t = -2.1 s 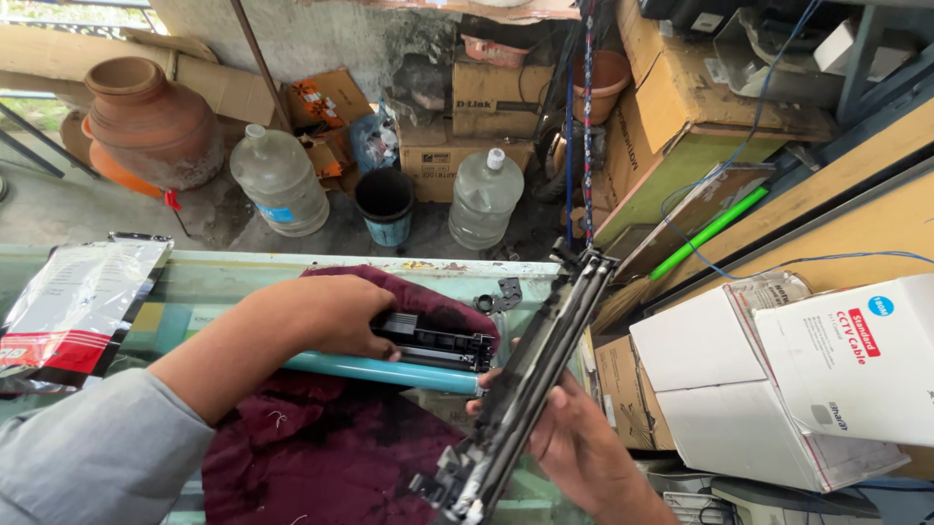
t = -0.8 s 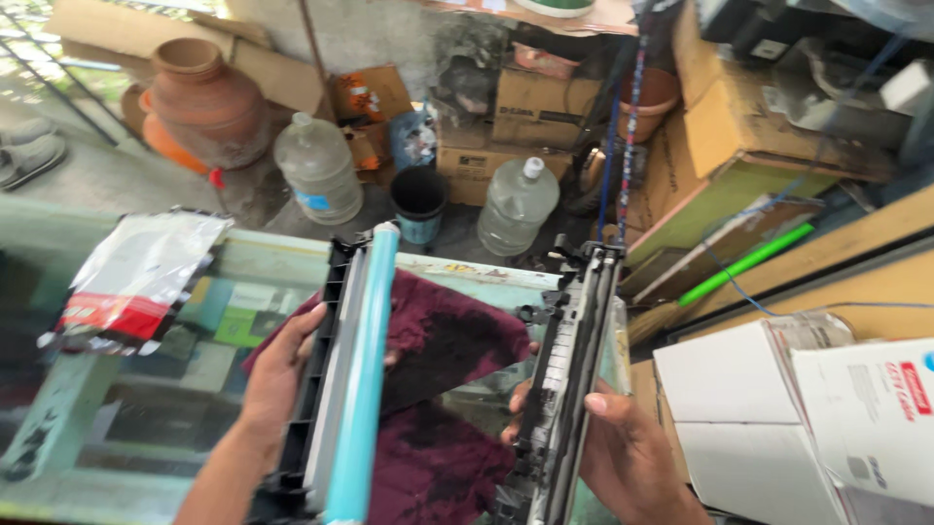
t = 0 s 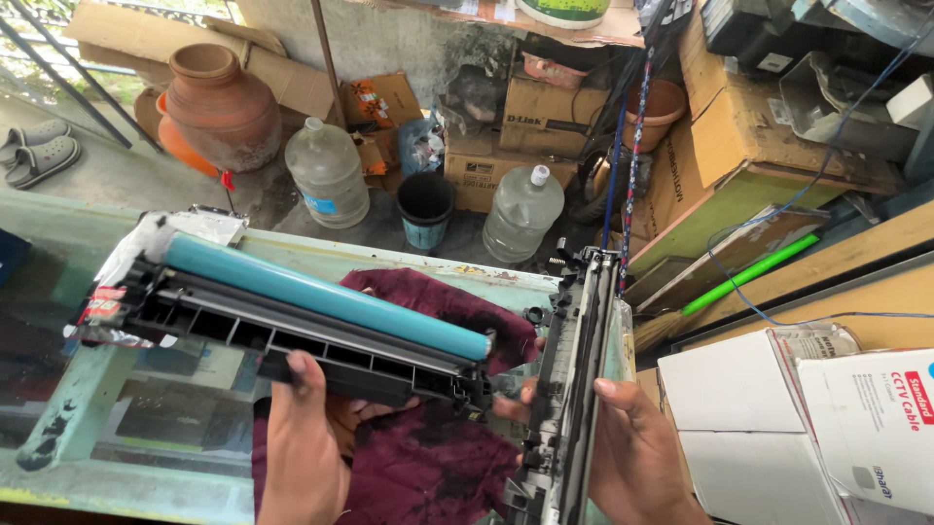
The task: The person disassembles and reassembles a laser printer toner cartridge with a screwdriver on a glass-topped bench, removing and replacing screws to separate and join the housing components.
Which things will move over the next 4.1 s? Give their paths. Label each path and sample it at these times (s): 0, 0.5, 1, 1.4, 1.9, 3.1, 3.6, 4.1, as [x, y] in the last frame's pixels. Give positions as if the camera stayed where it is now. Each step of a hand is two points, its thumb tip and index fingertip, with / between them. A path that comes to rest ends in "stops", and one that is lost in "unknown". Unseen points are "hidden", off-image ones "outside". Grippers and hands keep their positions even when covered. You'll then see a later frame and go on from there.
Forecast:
black cartridge half with teal drum: [306, 324] [375, 387] [471, 390] [445, 383] [395, 370] [384, 356] [398, 356] [421, 377]
black cartridge half with developer roller: [572, 391] [544, 385] [536, 377] [509, 360] [518, 354] [480, 345] [460, 344] [469, 374]
left hand: [294, 355]/[341, 330] [358, 364]/[364, 327] [432, 402]/[444, 361] [402, 388]/[392, 351] [345, 375]/[377, 342] [367, 365]/[389, 329] [398, 375]/[392, 322] [404, 366]/[397, 315]
right hand: [606, 381]/[544, 355] [578, 381]/[504, 353] [564, 367]/[516, 371] [531, 360]/[499, 328] [537, 342]/[489, 309] [472, 376]/[465, 326] [445, 387]/[454, 316] [447, 377]/[458, 312]

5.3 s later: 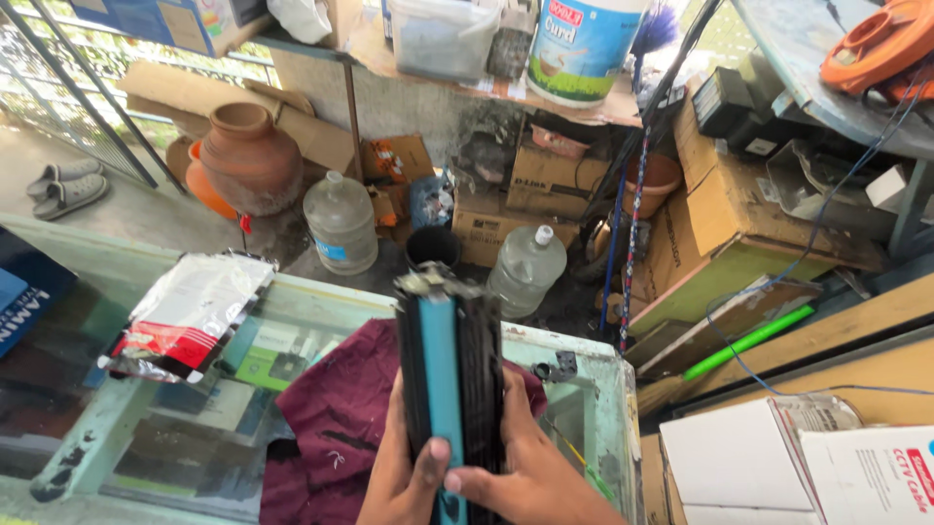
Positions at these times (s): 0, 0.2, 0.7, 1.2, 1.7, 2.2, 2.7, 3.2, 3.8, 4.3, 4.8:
black cartridge half with teal drum: [433, 408] [438, 410] [447, 411] [450, 410] [464, 404] [468, 403] [476, 423] [409, 443] [411, 456] [385, 421] [340, 445]
black cartridge half with developer roller: [482, 408] [487, 410] [488, 414] [489, 413] [502, 411] [521, 419] [542, 432] [440, 472] [406, 405] [391, 375] [362, 415]
left hand: [442, 439]/[416, 361] [441, 445]/[415, 361] [399, 409]/[421, 367] [399, 416]/[410, 352] [443, 429]/[432, 362] [443, 438]/[425, 375] [455, 482]/[440, 400] [427, 470]/[418, 431] [366, 504]/[368, 473] [271, 475]/[299, 415] [288, 419]/[340, 394]
right hand: [449, 476]/[479, 358] [453, 478]/[481, 363] [503, 407]/[474, 368] [501, 403]/[475, 364] [511, 417]/[466, 395] [507, 464]/[482, 394] [484, 473]/[494, 386] [428, 472]/[467, 431] [586, 397]/[536, 359] [531, 438]/[524, 376] outside/[441, 410]

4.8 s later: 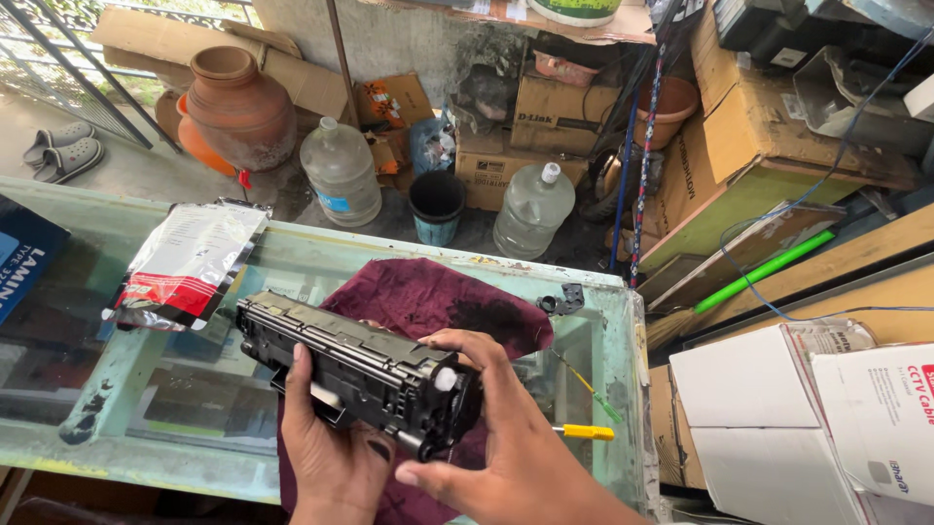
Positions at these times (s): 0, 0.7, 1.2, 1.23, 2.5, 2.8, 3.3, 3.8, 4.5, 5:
black cartridge half with teal drum: [344, 379] [366, 358] [364, 362] [369, 367] [364, 376] [365, 370] [367, 375] [361, 378] [352, 378] [344, 374]
black cartridge half with developer roller: [365, 350] [403, 343] [408, 354] [415, 357] [457, 328] [460, 331] [468, 323] [490, 321] [477, 318] [484, 313]
left hand: [293, 358]/[344, 333] [340, 343]/[350, 298] [370, 342]/[388, 319] [369, 342]/[391, 321] [329, 353]/[379, 347] [329, 358]/[384, 336] [324, 350]/[379, 339] [316, 348]/[374, 336] [295, 353]/[359, 324] [277, 357]/[349, 314]
right hand: [413, 479]/[443, 341] [420, 426]/[428, 313] [398, 410]/[435, 298] [398, 401]/[432, 296] [483, 319]/[470, 269] [492, 318]/[473, 269] [499, 323]/[477, 267] [519, 303]/[466, 301] [504, 329]/[488, 258] [520, 330]/[491, 261]

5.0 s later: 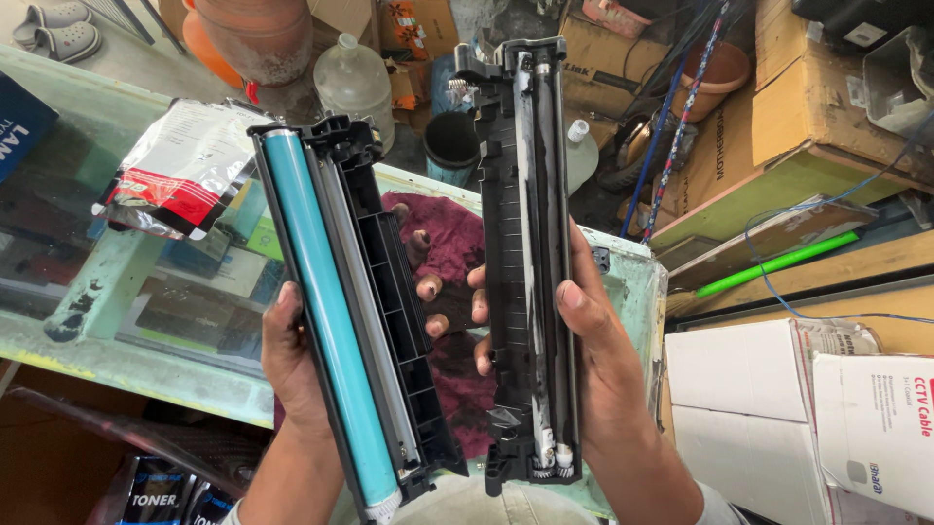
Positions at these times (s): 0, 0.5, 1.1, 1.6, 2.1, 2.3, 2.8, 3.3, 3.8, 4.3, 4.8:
black cartridge half with teal drum: [355, 309] [363, 312] [387, 328] [402, 322] [402, 300] [387, 279] [361, 274] [365, 312] [424, 342] [444, 351] [499, 379]
black cartridge half with developer roller: [525, 262] [508, 275] [504, 288] [493, 297] [481, 287] [485, 252] [443, 273] [455, 335] [529, 360] [551, 355] [583, 365]
left hand: [282, 280]/[365, 245] [296, 271]/[371, 250] [333, 257]/[387, 285] [373, 264]/[404, 289] [401, 297]/[400, 249] [398, 318]/[410, 248] [381, 336]/[366, 261] [396, 326]/[401, 258] [447, 298]/[454, 270] [464, 361]/[452, 297] [463, 427]/[470, 332]
right hand: [571, 286]/[537, 205] [544, 281]/[532, 204] [524, 261]/[499, 218] [508, 271]/[486, 226] [467, 318]/[509, 219] [457, 338]/[522, 213] [472, 347]/[499, 245] [520, 329]/[500, 287] [563, 351]/[552, 316] [584, 361]/[581, 311] [598, 348]/[590, 308]

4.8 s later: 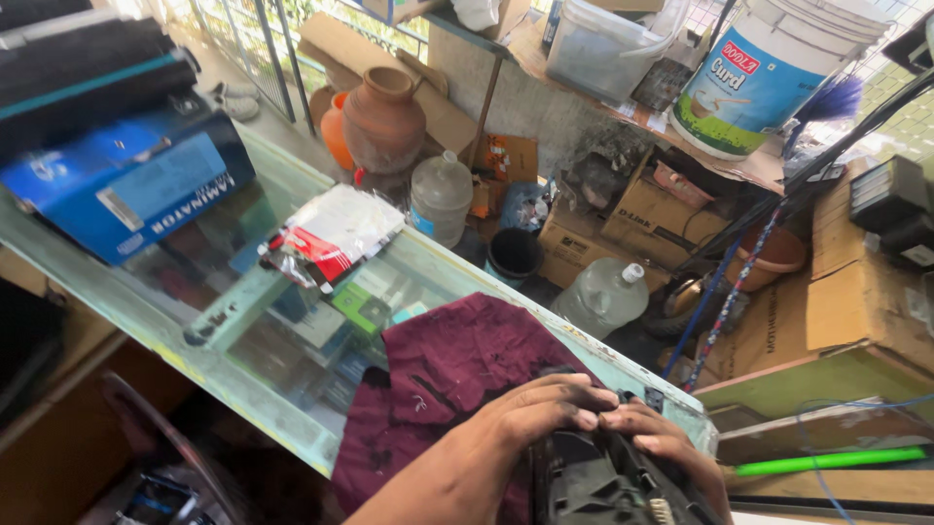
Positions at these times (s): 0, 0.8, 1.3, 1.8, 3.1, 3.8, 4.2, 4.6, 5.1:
black cartridge half with teal drum: [569, 481] [568, 429] [529, 432] [512, 432] [537, 419] [536, 406] [512, 354] [498, 350] [504, 378]
black cartridge half with developer roller: [649, 489] [647, 448] [663, 449] [668, 454] [616, 443] [541, 465] [497, 397] [488, 400] [488, 425]
left hand: [555, 507]/[580, 427] [536, 486]/[543, 442] [478, 407]/[505, 402] [454, 401]/[481, 401] [442, 446]/[496, 415] [507, 378]/[557, 380] [419, 381]/[393, 343] [405, 358]/[375, 329] [374, 337]/[413, 319]
right hand: [653, 483]/[650, 441] [620, 505]/[645, 485] [592, 499]/[601, 485] [587, 505]/[592, 489] [603, 521]/[584, 480] [738, 440]/[667, 392] [701, 444]/[671, 390] [708, 430]/[651, 392] [676, 472]/[633, 413]

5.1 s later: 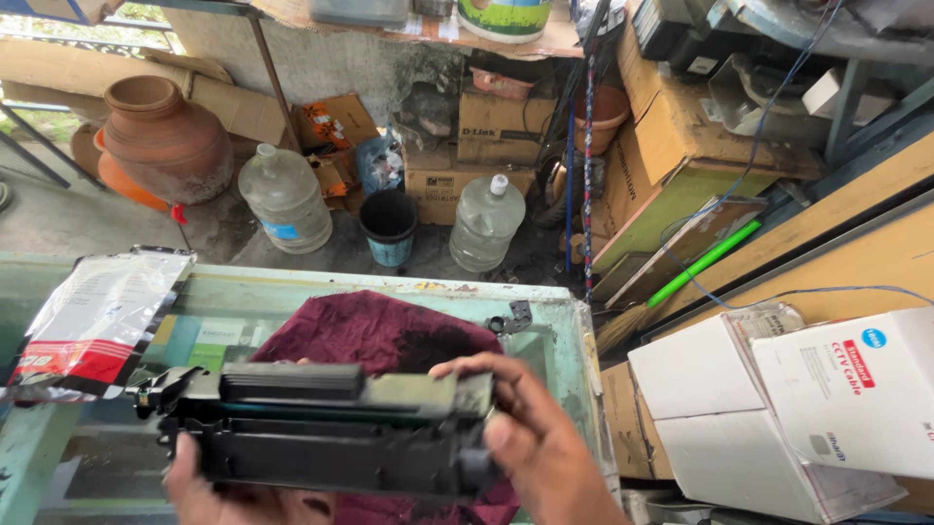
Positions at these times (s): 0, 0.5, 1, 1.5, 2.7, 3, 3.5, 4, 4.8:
black cartridge half with teal drum: [328, 397] [309, 414] [308, 384] [401, 350] [425, 414] [306, 448] [323, 444] [328, 455] [272, 471]
black cartridge half with developer roller: [328, 455] [296, 465] [306, 435] [403, 398] [419, 376] [341, 412] [359, 417] [360, 424] [317, 435]
left hand: [170, 429]/[228, 374] [163, 416]/[246, 364] [137, 435]/[204, 376] [217, 416]/[193, 358] [244, 444]/[236, 346] [91, 395]/[134, 350] [253, 309]/[261, 291] [285, 303]/[287, 288] [240, 340]/[260, 326]
right hand: [494, 417]/[461, 365] outside/[402, 398] [448, 511]/[458, 382] [577, 393]/[532, 333] [592, 342]/[540, 337] [504, 408]/[443, 390] [372, 482]/[373, 409] [356, 471]/[347, 434] outside/[323, 435]

